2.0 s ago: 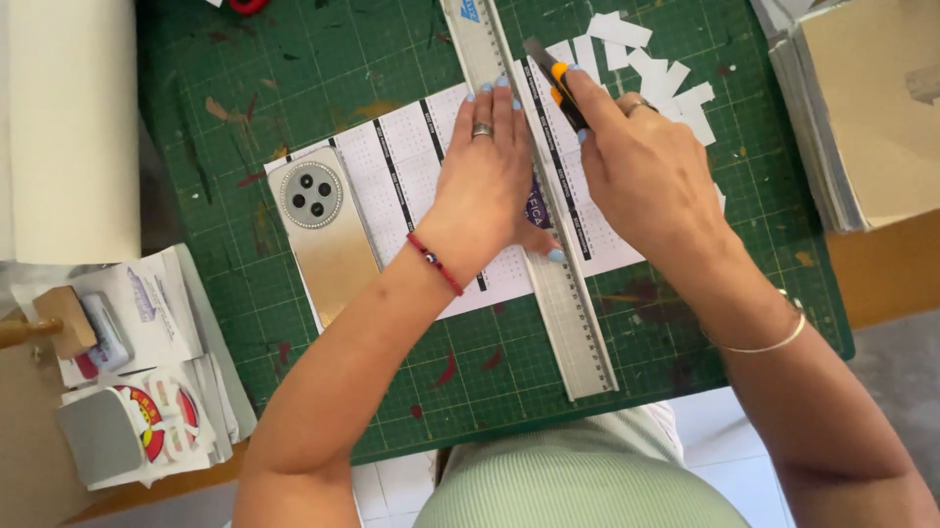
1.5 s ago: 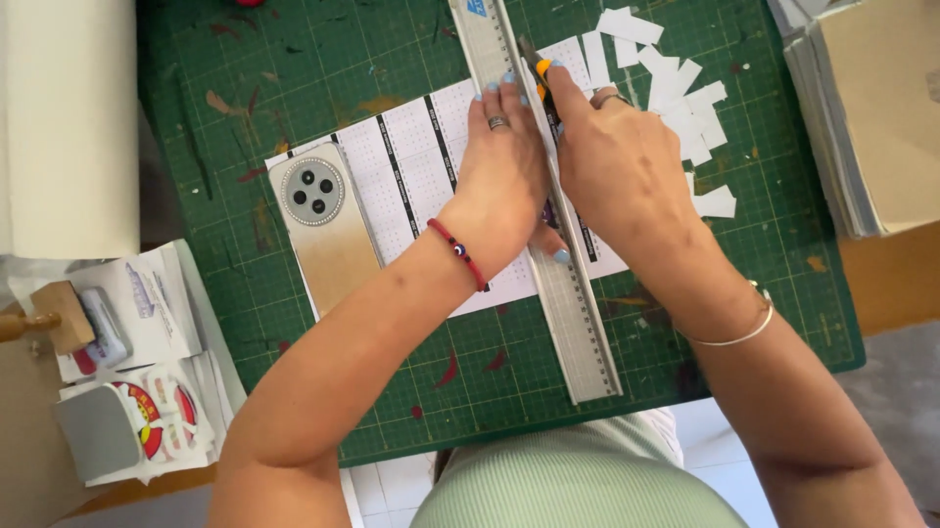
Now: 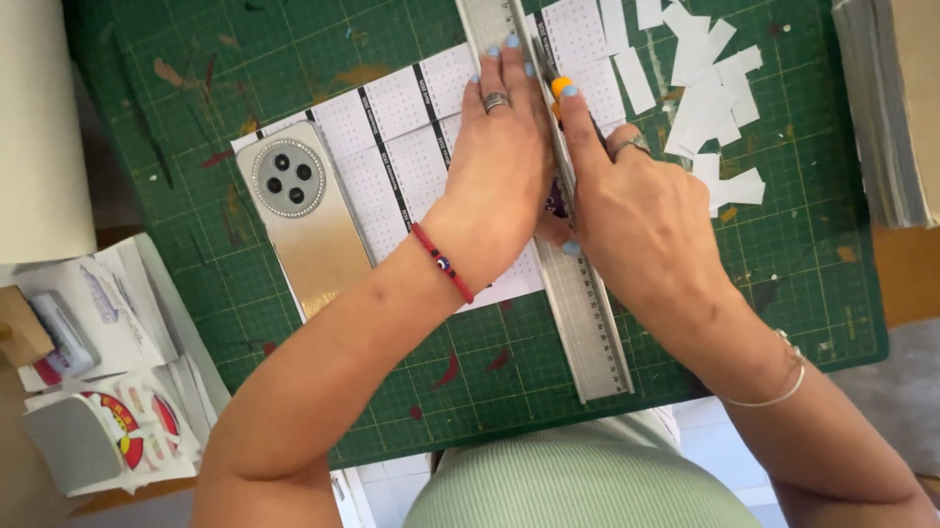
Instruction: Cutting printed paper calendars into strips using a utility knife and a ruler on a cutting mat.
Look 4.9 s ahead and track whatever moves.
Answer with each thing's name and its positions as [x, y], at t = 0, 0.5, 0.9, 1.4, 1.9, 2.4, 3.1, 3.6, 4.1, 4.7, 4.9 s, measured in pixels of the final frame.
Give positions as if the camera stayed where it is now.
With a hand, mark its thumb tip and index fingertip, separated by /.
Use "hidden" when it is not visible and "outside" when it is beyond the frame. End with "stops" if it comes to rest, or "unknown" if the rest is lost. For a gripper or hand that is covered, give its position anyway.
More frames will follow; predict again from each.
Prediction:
black and orange utility knife: [570, 111] [583, 149] [596, 181] [609, 220] [612, 219] [610, 217] [607, 218] [608, 215] [607, 214] [605, 225] [606, 228]
left hand: [561, 241]/[540, 70] [561, 244]/[530, 72] [558, 239]/[527, 73] [556, 228]/[523, 75] [564, 243]/[530, 73] [564, 238]/[531, 83] [571, 244]/[553, 180] [584, 282]/[552, 181] stops
right hand: [579, 200]/[574, 92] [588, 210]/[594, 138] [633, 246]/[602, 174] [653, 281]/[615, 213] [644, 278]/[620, 211] [654, 284]/[619, 208] [649, 283]/[616, 205] [644, 273]/[627, 201] [641, 269]/[624, 199] [644, 288]/[609, 214] [646, 291]/[610, 219]

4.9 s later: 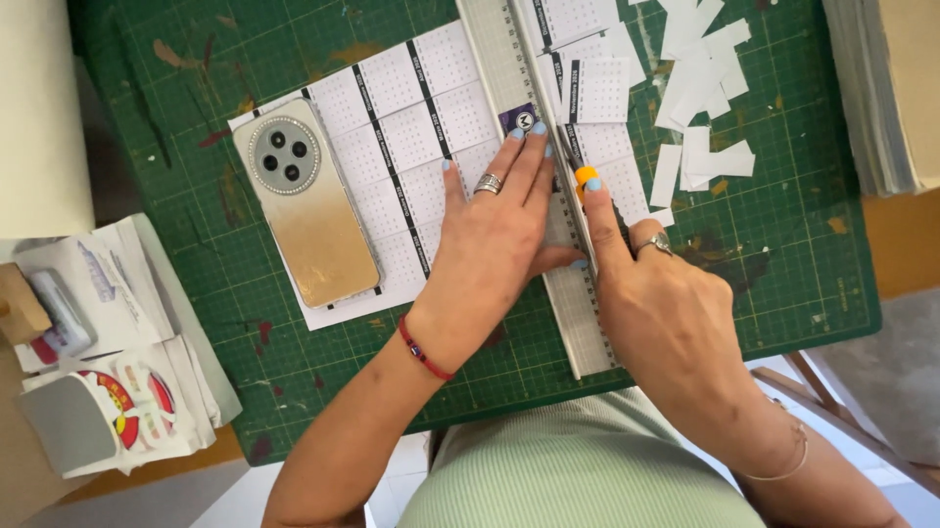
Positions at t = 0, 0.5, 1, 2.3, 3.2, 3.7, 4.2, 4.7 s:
black and orange utility knife: [596, 201] [596, 218] [602, 239] [617, 280] [624, 302] [629, 309] [661, 303] [780, 153]
right hand: [636, 263]/[600, 191] [647, 281]/[609, 211] [647, 304]/[619, 233] [670, 341]/[635, 275] [673, 360]/[643, 293] [685, 371]/[650, 303] [705, 368]/[681, 290] [800, 218]/[779, 147]

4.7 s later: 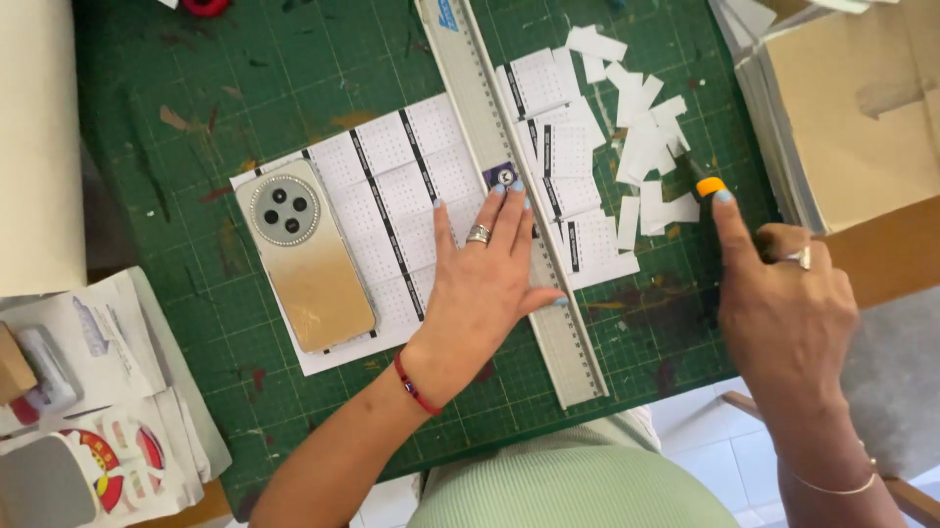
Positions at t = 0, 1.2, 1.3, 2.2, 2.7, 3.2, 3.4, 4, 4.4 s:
black and orange utility knife: [723, 210] [728, 253] stops
pile of white paper scraps: [648, 129] [648, 129] [640, 148] [650, 135] [655, 100] [654, 140] stops
right hand: [746, 256]/[723, 198] [663, 98]/[589, 74] [651, 100]/[580, 76] [648, 193]/[631, 122] [627, 117]/[634, 13] [597, 95]/[578, 52] [565, 90]/[535, 44] [545, 101]/[522, 61] [548, 98]/[515, 59]

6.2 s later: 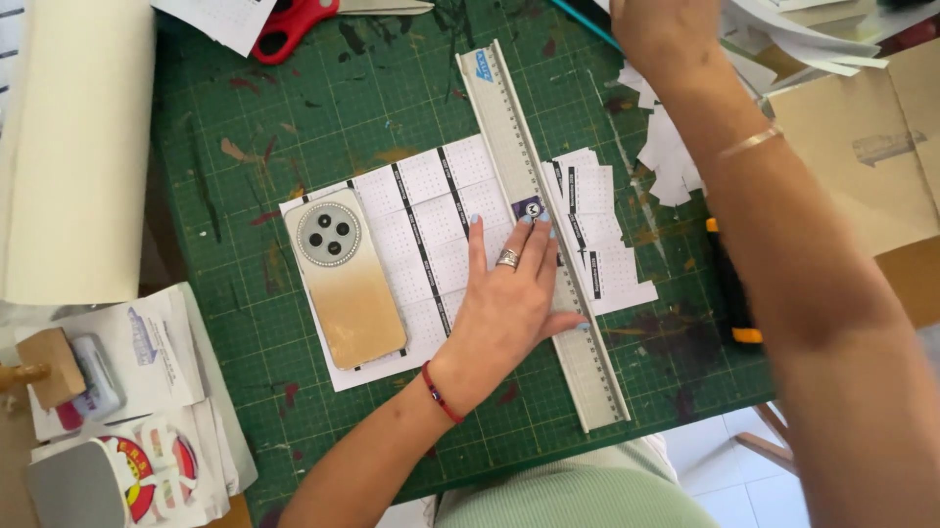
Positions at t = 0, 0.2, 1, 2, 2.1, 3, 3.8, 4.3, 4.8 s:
small stack of cut calendar pieces: [589, 188] [589, 188] [589, 188] [570, 164] [580, 161] [588, 158] [606, 140] [595, 104] [579, 99]

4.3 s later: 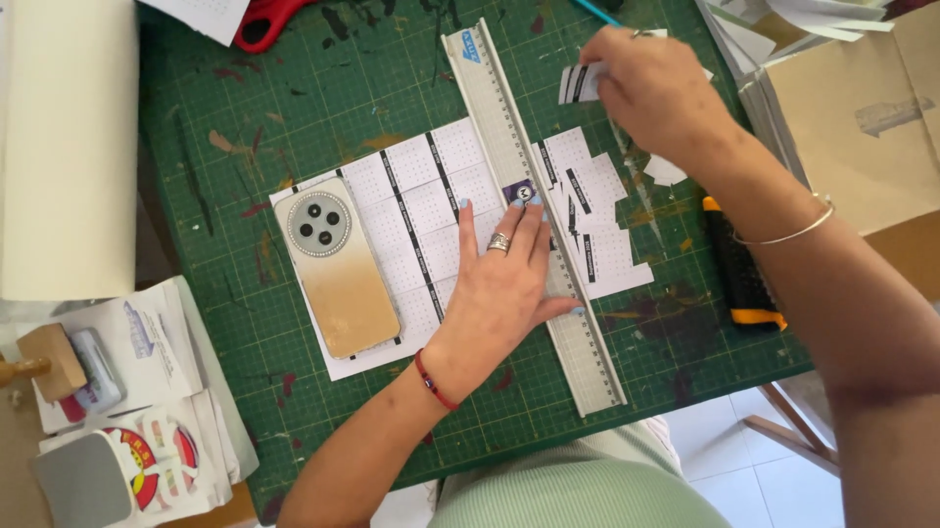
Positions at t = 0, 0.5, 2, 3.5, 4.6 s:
black and orange utility knife: [731, 254] [731, 254] [731, 254] [731, 254] [573, 193]
left hand: [579, 306]/[540, 220] [580, 305]/[540, 222] [577, 306]/[542, 220] [575, 305]/[541, 220] [577, 305]/[545, 201]
right hand: [605, 73]/[591, 58] [581, 73]/[568, 49] [580, 140]/[583, 153] [710, 35]/[719, 15] [593, 220]/[583, 175]

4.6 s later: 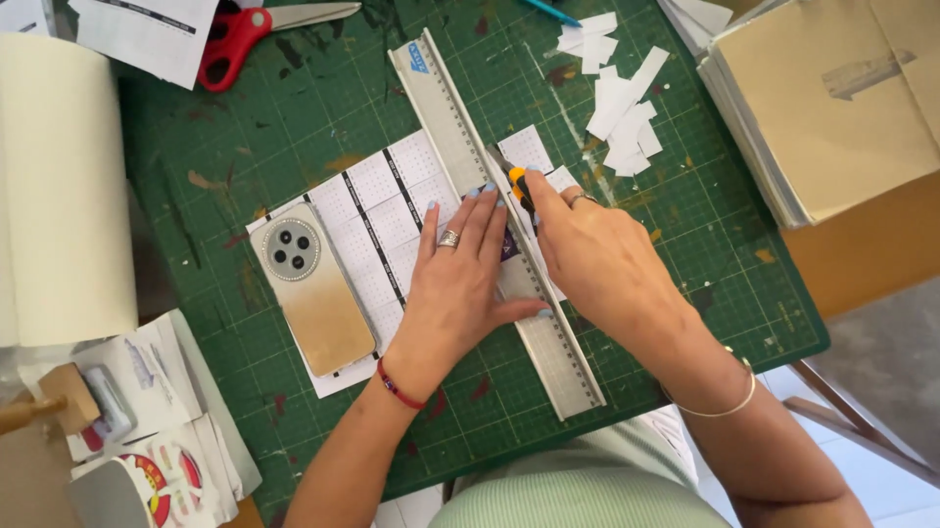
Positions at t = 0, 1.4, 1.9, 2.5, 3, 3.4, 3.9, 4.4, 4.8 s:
black and orange utility knife: [527, 197] [527, 242] [531, 246] [585, 222] [608, 239] [629, 254] stops
small stack of cut calendar pieces: [526, 151] [526, 151] [526, 151] [526, 151] [526, 151] [520, 165] [524, 176] [539, 170] outside
right hand: [544, 224]/[533, 178] [569, 274]/[548, 220] [567, 287]/[552, 228] [609, 258]/[600, 194] [609, 172]/[592, 134] [542, 164]/[519, 133] [537, 172]/[526, 155] [530, 155]/[528, 150] outside

